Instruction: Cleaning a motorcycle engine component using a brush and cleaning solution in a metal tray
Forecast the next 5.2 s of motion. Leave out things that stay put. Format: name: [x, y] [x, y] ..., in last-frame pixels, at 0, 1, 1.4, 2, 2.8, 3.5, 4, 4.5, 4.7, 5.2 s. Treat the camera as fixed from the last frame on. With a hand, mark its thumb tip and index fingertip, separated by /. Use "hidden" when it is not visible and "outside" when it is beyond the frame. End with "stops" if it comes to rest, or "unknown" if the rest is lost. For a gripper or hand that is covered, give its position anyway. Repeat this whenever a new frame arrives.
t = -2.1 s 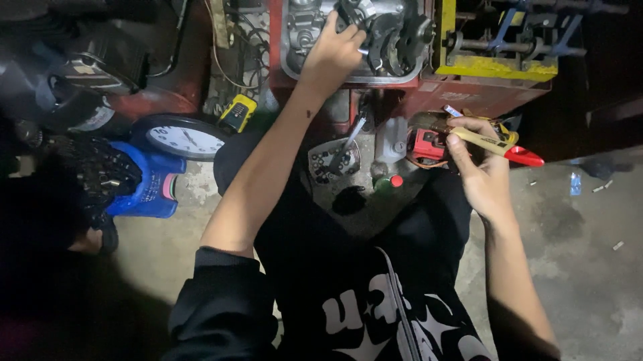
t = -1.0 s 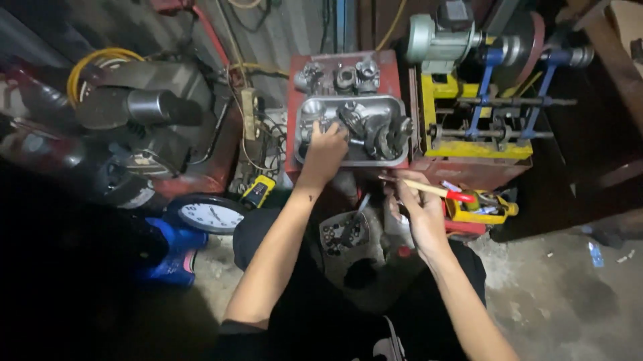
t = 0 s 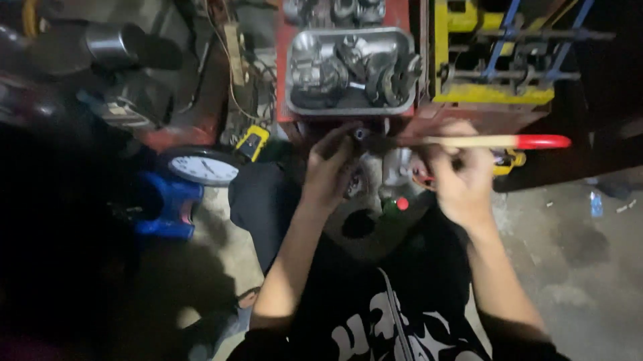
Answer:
paintbrush with red-tipped wooden handle: [467, 142] [443, 128] [446, 126] [437, 143] [440, 142] [446, 123] [468, 149] [465, 198] [471, 218] [442, 224]
small dark metal part: [359, 134] [349, 137] [352, 138] [352, 137] [348, 139] [361, 145] [366, 162] hidden hidden hidden
left hand: [348, 136]/[349, 127] [352, 147]/[331, 118] [351, 146]/[329, 116] [348, 141]/[347, 128] [340, 133]/[346, 131] [358, 146]/[360, 134] [361, 139]/[360, 128] [350, 196]/[343, 188] [344, 193]/[340, 196] [350, 179]/[355, 184]
right hand: [446, 133]/[436, 128] [417, 126]/[408, 123] [415, 119]/[407, 121] [406, 142]/[406, 153] [413, 160]/[410, 129] [419, 131]/[415, 125] [443, 152]/[430, 161] [441, 201]/[438, 196] [447, 217]/[444, 210] [431, 225]/[429, 208]

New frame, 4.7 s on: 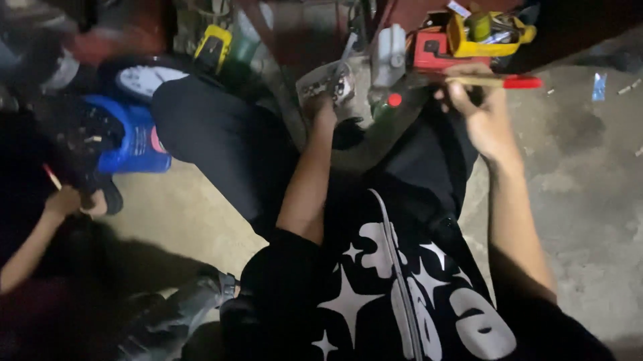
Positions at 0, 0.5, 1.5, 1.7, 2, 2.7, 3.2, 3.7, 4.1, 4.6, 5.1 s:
paintbrush with red-tipped wooden handle: [477, 81] [442, 94] outside outside outside outside outside outside outside outside outside
left hand: [327, 95]/[323, 100] [330, 61]/[337, 70] outside outside outside outside outside outside outside outside outside
right hand: [449, 84]/[445, 78] [429, 97]/[427, 76] [539, 120]/[555, 122] [583, 106]/[582, 110] [549, 33]/[567, 18] outside outside outside outside outside outside

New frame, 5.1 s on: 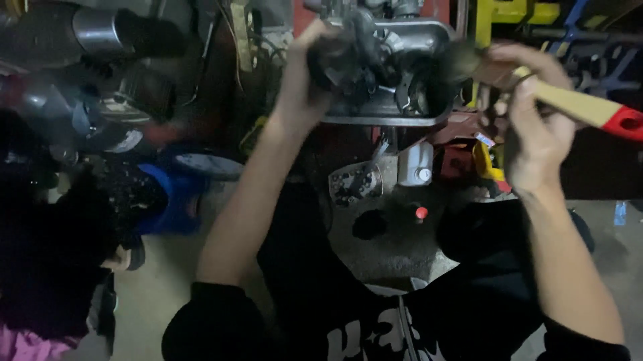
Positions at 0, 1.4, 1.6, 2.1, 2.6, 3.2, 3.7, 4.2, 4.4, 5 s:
paintbrush with red-tipped wooden handle: [548, 92] [498, 132] [536, 110] [534, 119] [553, 85] [526, 104] [472, 133] [474, 139] [494, 120] [575, 85]
carburetor with round black cap and sticker: [344, 58] [403, 77] [405, 80] [407, 71] [398, 61] [403, 65] [417, 69] [421, 63] [420, 66] [409, 68]
left hand: [333, 32]/[346, 36] [379, 45]/[402, 49] [395, 52]/[409, 44] [398, 54]/[400, 34] [408, 68]/[397, 35] [425, 81]/[405, 29] [429, 86]/[426, 37] [433, 87]/[433, 41] [428, 86]/[425, 37] [426, 90]/[415, 31]
right hand: [519, 87]/[500, 62] [458, 119]/[471, 105] [483, 93]/[499, 80] [500, 79]/[514, 72] [503, 73]/[518, 61] [478, 90]/[487, 77] [446, 108]/[449, 99] [453, 95]/[449, 103] [461, 115]/[437, 117] [520, 75]/[525, 66]

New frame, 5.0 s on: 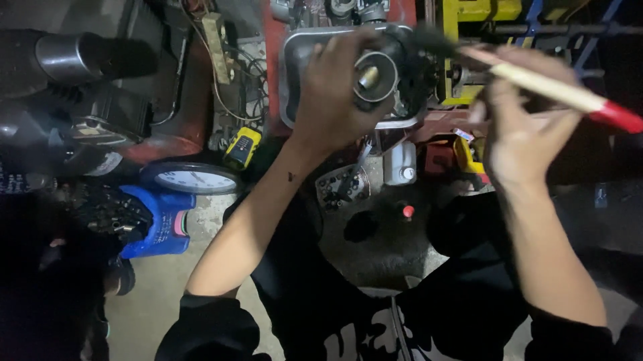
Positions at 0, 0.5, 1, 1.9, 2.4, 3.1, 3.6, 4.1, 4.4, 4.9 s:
paintbrush with red-tipped wooden handle: [532, 82] [524, 83] [523, 103] [530, 105] [527, 86] [535, 114] [497, 99] [491, 139] [495, 141] [499, 111]
carburetor with round black cap and sticker: [376, 74] [378, 77] [383, 89] [375, 83] [368, 79] [363, 75] [358, 76] stops
left hand: [396, 94]/[378, 38] [407, 93]/[384, 47] [379, 73]/[373, 52] [350, 58]/[361, 59] [345, 62]/[355, 60] [339, 51]/[362, 33] [343, 56]/[365, 35] [342, 53]/[363, 35] [340, 54]/[360, 40] [336, 52]/[354, 37]
right hand: [481, 75]/[485, 67] [474, 68]/[476, 59] [497, 61]/[497, 57] [488, 64]/[488, 58] [480, 69]/[478, 61] [482, 77]/[481, 76] [474, 91]/[451, 97] [454, 113]/[449, 99] [463, 102]/[457, 112] [468, 85]/[458, 82]

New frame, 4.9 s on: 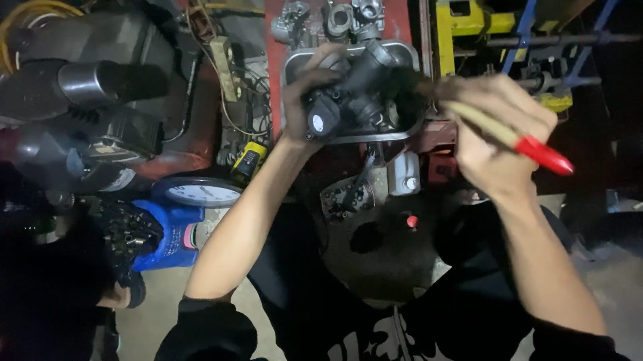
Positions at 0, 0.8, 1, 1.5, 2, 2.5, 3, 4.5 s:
paintbrush with red-tipped wooden handle: [484, 122] [477, 128] [473, 156] [522, 105] [503, 117] [454, 170] [434, 173] [409, 181]
carburetor with round black cap and sticker: [349, 92] [354, 93] [352, 96] [365, 88] [372, 94] [365, 94] [343, 89] [324, 89]
left hand: [328, 73]/[345, 58] [330, 78]/[348, 61] [330, 78]/[347, 62] [344, 72]/[350, 53] [354, 85]/[352, 57] [354, 80]/[348, 58] [332, 66]/[331, 63] [320, 63]/[328, 63]
right hand: [454, 99]/[444, 96] [439, 117]/[435, 126] [439, 117]/[433, 116] [484, 101]/[467, 99] [469, 95]/[445, 103] [418, 147]/[405, 158] [395, 158]/[379, 168] [401, 168]/[370, 161]

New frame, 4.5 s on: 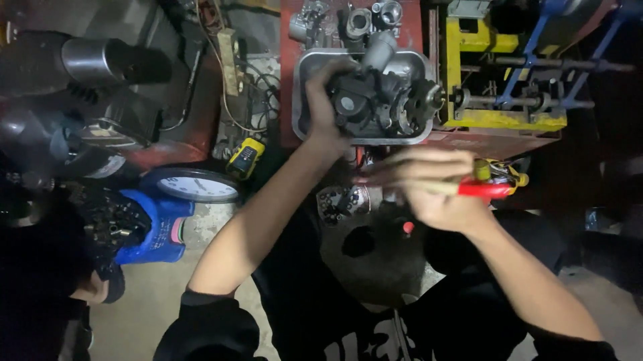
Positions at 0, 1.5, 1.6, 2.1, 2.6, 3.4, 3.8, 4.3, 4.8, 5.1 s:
paintbrush with red-tipped wooden handle: [427, 185] [579, 99] [586, 94] [640, 92] outside [591, 80] [489, 22] [493, 82] [540, 77] [526, 80]
carburetor with round black cap and sticker: [360, 86] [306, 92] [310, 95] stops
silver metal carburetor body: [387, 16] [387, 16] [387, 16] [387, 16] [390, 17] [385, 73] [360, 86] [363, 85] [368, 88] [372, 87]
left hand: [343, 62]/[350, 63] [338, 74]/[308, 59] [343, 73]/[303, 52] [401, 28]/outside [402, 31]/outside [366, 40]/[357, 22] [323, 56]/[353, 45] [332, 45]/[365, 37] [340, 48]/[376, 47] [345, 54]/[358, 53]
right hand: [419, 171]/[390, 162] [542, 101]/[542, 82] [552, 93]/[548, 76] [608, 89]/[585, 76] outside/[633, 75] [570, 73]/[547, 63] [444, 50]/[438, 37] [466, 75]/[472, 64] [492, 61]/[525, 50] [487, 62]/[520, 54]

